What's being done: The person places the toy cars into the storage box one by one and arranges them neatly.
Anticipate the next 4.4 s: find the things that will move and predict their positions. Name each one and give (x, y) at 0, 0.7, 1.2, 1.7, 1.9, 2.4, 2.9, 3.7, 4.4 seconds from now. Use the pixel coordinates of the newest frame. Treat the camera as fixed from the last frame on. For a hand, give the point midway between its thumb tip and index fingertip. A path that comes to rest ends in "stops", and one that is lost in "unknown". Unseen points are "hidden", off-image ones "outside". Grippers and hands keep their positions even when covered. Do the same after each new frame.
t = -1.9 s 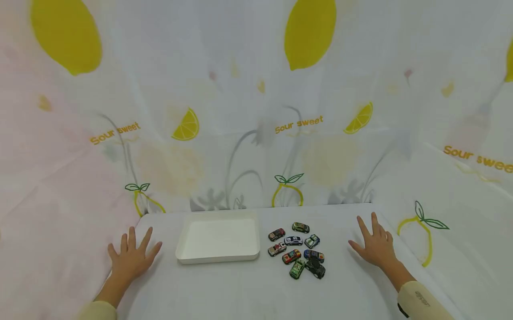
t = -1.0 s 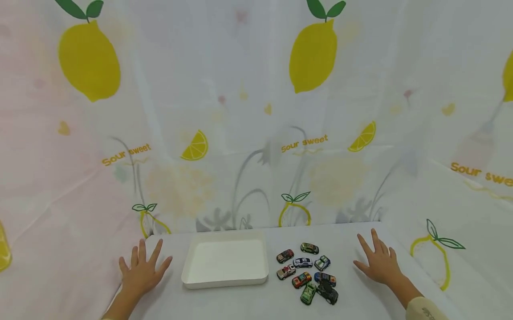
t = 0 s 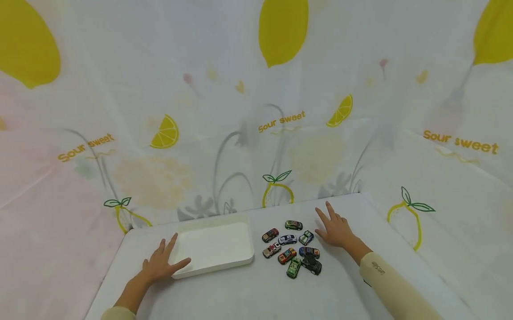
white, green and blue toy car: (305, 237) (305, 237) (306, 237) (308, 238) (308, 238) (308, 237) (308, 235) (309, 211) (276, 201)
left hand: (176, 248) (176, 247) (174, 247) (172, 249) (172, 251) (171, 258) stops
right hand: (313, 221) (301, 232) (300, 240) (301, 242) (302, 242) (301, 243) (303, 240) (303, 216) (270, 205)

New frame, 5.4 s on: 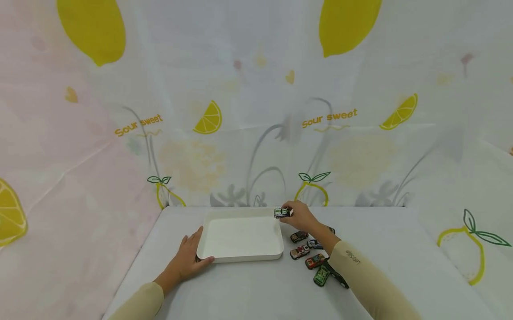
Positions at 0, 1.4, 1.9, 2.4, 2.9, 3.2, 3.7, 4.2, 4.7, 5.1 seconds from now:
white, green and blue toy car: (283, 212) (240, 231) (231, 234) (223, 240) (218, 241) (216, 242) (213, 242) stops
right hand: (276, 216) (233, 235) (224, 240) (218, 243) (215, 243) (213, 244) stops

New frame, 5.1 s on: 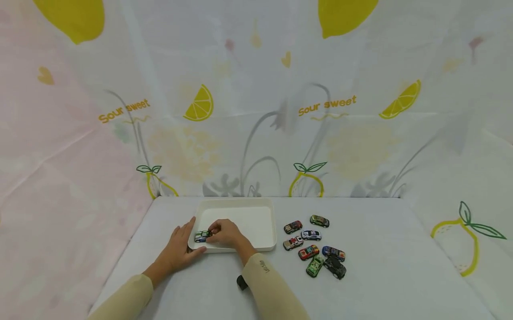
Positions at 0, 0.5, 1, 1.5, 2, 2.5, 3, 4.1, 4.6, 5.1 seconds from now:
right hand: (203, 237) (203, 237) (203, 237) (203, 237) (203, 237) (203, 237) (203, 231) (234, 204) (263, 195) (294, 193)

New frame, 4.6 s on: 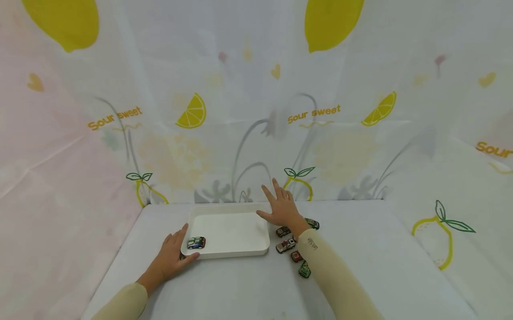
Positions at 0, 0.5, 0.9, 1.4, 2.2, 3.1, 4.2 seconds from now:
right hand: (255, 199) (284, 197) (295, 202) (300, 207) (316, 228) stops

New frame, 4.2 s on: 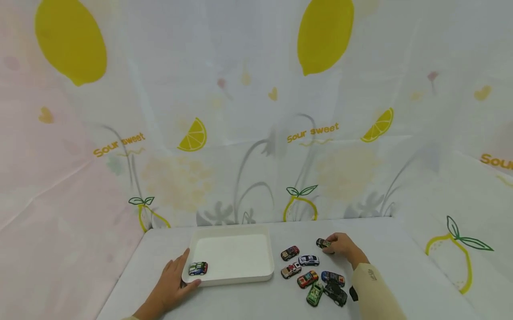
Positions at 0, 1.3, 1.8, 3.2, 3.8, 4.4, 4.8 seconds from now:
lime green and black toy car: (324, 244) (312, 229) (292, 226) (246, 234) (233, 238) (220, 245) (214, 249)
right hand: (322, 248) (309, 235) (288, 232) (241, 238) (229, 243) (216, 250) (211, 254)

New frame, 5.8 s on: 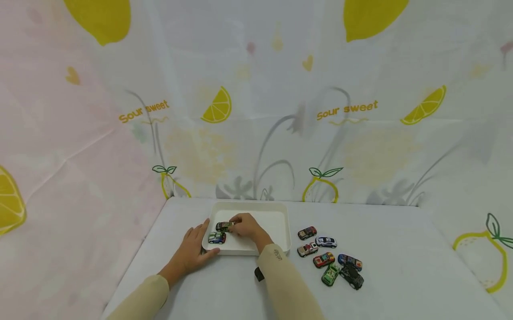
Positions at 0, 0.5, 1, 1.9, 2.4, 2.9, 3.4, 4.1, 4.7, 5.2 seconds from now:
right hand: (225, 227) (223, 226) (223, 227) (223, 227) (223, 227) (225, 225) (245, 199) (314, 200) (345, 206) (335, 214)

